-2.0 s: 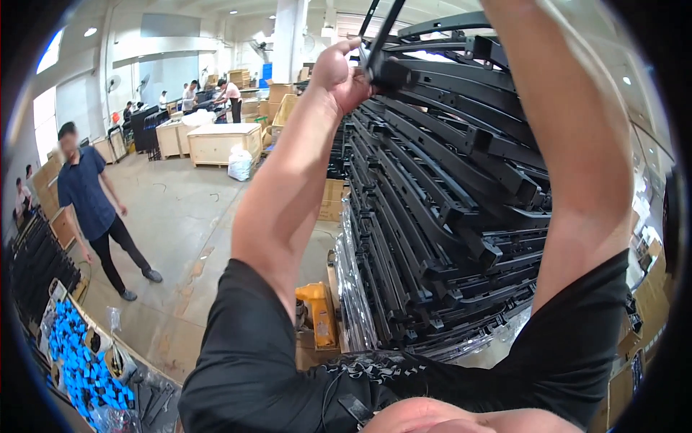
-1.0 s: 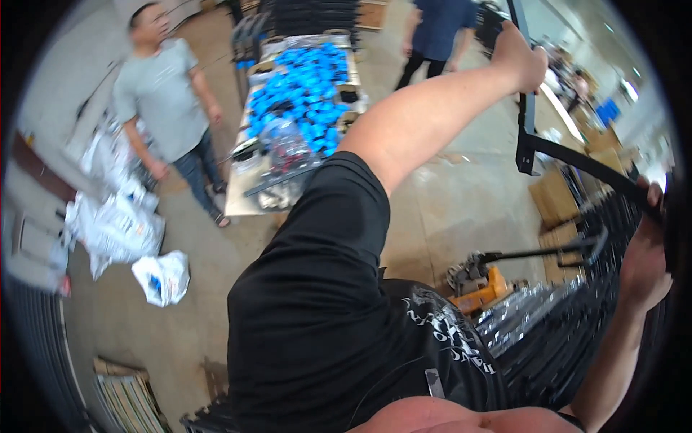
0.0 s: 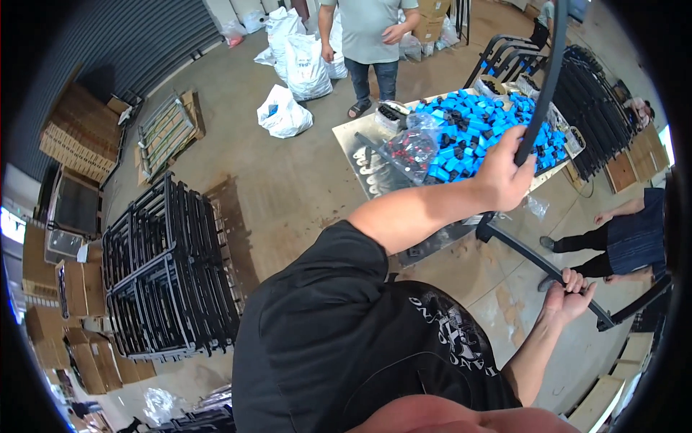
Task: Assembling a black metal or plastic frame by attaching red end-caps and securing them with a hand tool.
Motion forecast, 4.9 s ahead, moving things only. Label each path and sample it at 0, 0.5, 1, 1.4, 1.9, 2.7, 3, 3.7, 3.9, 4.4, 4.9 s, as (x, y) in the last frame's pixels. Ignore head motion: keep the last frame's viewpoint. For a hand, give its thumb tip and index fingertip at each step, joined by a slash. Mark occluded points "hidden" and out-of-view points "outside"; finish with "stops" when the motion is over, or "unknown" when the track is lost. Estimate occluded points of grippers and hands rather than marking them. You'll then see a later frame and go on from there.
black metal frame: (519, 247) (548, 223) (569, 258) (552, 275) (513, 201) (499, 218) (494, 183) stops
left hand: (530, 159)/(526, 133) (514, 142)/(506, 122) (498, 215)/(493, 203) (465, 284)/(456, 270) (449, 277)/(465, 263) (430, 266)/(428, 257) (421, 267)/(415, 255) (363, 308)/(366, 311) (326, 300)/(329, 302) (258, 308)/(256, 313) (218, 237)/(215, 240)
right hand: (596, 281)/(583, 289) (592, 232)/(584, 236) unknown

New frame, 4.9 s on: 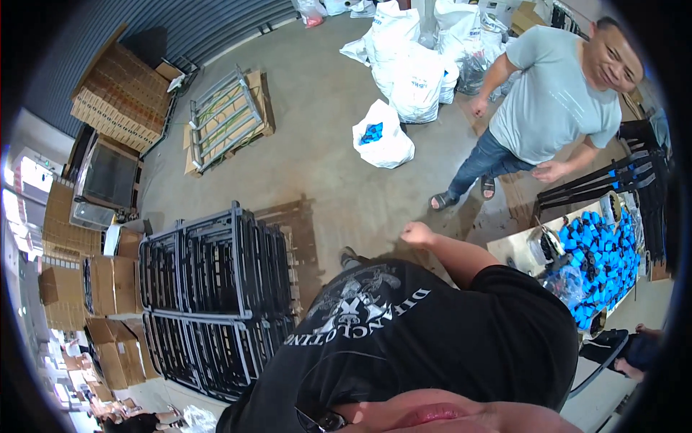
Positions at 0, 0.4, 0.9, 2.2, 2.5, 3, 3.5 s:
large white sack of blue end-caps: (416, 84) (416, 84) (416, 84) (394, 46) (403, 49) (396, 40) (392, 37)
left hand: (307, 314)/(301, 314) (279, 180)/(278, 185) (274, 121)/(273, 124) (312, 46)/(310, 49) (320, 39)/(319, 43) (360, 18)/(359, 20) (373, 31)/(374, 33)
right hand: (403, 238)/(406, 238) (442, 255)/(441, 256) (380, 109)/(384, 115) (386, 16)/(394, 10) (382, 24)/(383, 24) (374, 14)/(373, 15) (369, 18)/(375, 17)

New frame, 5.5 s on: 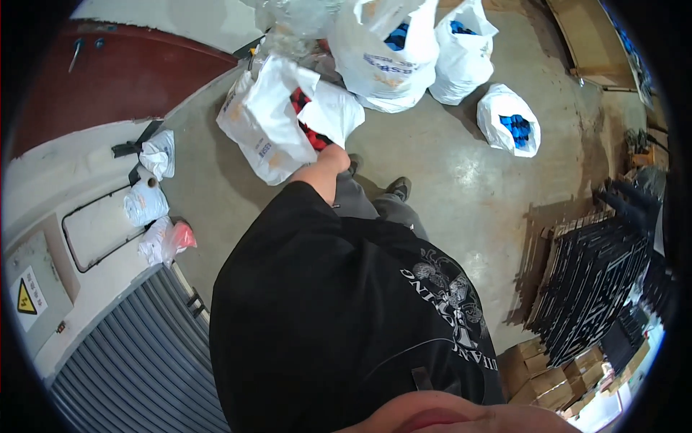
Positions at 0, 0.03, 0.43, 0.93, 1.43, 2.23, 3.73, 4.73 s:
white sack of red end-caps: (303, 114) (306, 117) (330, 166) (335, 158) (340, 159) (424, 241) (624, 239) (645, 151)
left hand: (339, 155)/(335, 152) (343, 162)/(339, 159) (361, 217)/(357, 209) (294, 172)/(288, 169) (303, 164)/(303, 166) (378, 220)/(377, 212) (625, 208)/(619, 199) (642, 130)/(635, 128)
right hand: (466, 310)/(467, 309) (465, 313)/(466, 312) (452, 287)/(454, 284) (355, 175)/(374, 171) (379, 155)/(382, 161) (434, 274)/(436, 267) (608, 273)/(605, 270) (643, 184)/(640, 183)

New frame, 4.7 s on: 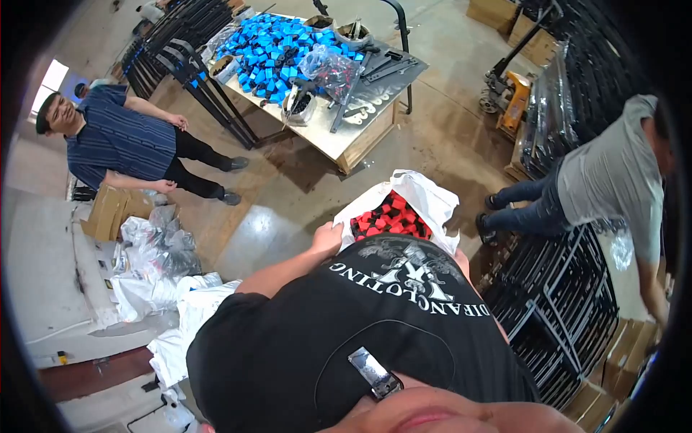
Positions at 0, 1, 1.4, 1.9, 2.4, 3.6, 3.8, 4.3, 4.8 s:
white sack of red end-caps: (397, 216) (389, 156) (389, 156) (389, 156) (389, 156) (389, 156) (389, 156) (389, 156) (391, 182)
clear plastic bag of small red and black parts: (330, 71) (330, 71) (330, 71) (347, 76) (336, 63) (341, 97) (340, 95) (344, 104) (344, 104)
left hand: (340, 224)/(337, 233) (362, 194)/(361, 198) (336, 68)/(316, 54) (337, 71)/(328, 66) (313, 54)/(309, 59) (328, 90)/(325, 85) (336, 91)/(325, 83) (365, 143)/(354, 152) (375, 198)/(368, 214)
right hand: (442, 253)/(443, 251) (441, 183)/(452, 181) (423, 118)/(427, 112) (413, 89)/(411, 84) (423, 100)/(423, 96) (408, 73)/(405, 73) (409, 76)/(405, 76) (425, 94)/(422, 90) (393, 164)/(397, 158)

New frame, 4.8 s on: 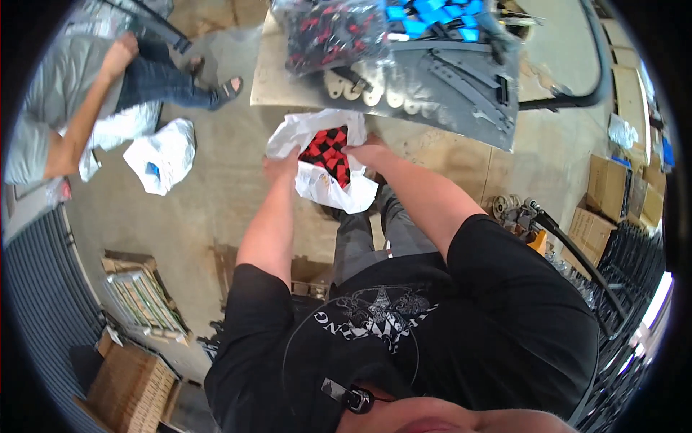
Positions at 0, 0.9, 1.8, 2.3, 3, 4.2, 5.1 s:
white sack of red end-caps: (324, 158) (344, 162) (328, 157) (330, 163) (348, 155) (374, 215) (558, 409)
left hand: (298, 147)/(278, 151) (288, 170)/(287, 169) (327, 168)/(325, 179) (329, 184)/(326, 189) (337, 185)/(341, 187) (325, 204)/(326, 200) (352, 397)/(400, 376)
right hand: (351, 148)/(369, 145) (404, 138)/(405, 150) (348, 130)/(338, 108) (350, 133)/(346, 124) (348, 136)/(342, 126) (416, 221)/(415, 218) unknown

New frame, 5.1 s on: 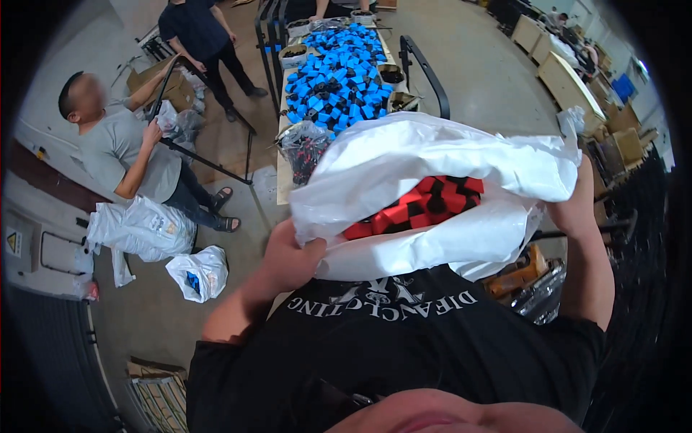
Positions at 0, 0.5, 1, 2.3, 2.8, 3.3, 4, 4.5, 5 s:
white sack of red end-caps: (427, 200) (394, 111) (392, 104) (375, 141) (370, 112) (373, 130) (369, 148) (372, 144) (372, 156)
left hand: (318, 236)/(330, 216) (334, 150)/(330, 141) (328, 121)/(305, 114) (315, 168)/(322, 165) (314, 138)/(325, 140) (286, 172)/(290, 169) (452, 131)/(425, 128) (437, 84)/(424, 82) (454, 123)/(444, 138)
right hand: (535, 168)/(534, 151) (438, 64)/(432, 62) (424, 66)/(431, 33) (449, 149)/(440, 154) (436, 128)/(418, 138) (481, 169)/(464, 181) (484, 117)/(482, 122) (442, 68)/(426, 69) (429, 82)/(406, 87)

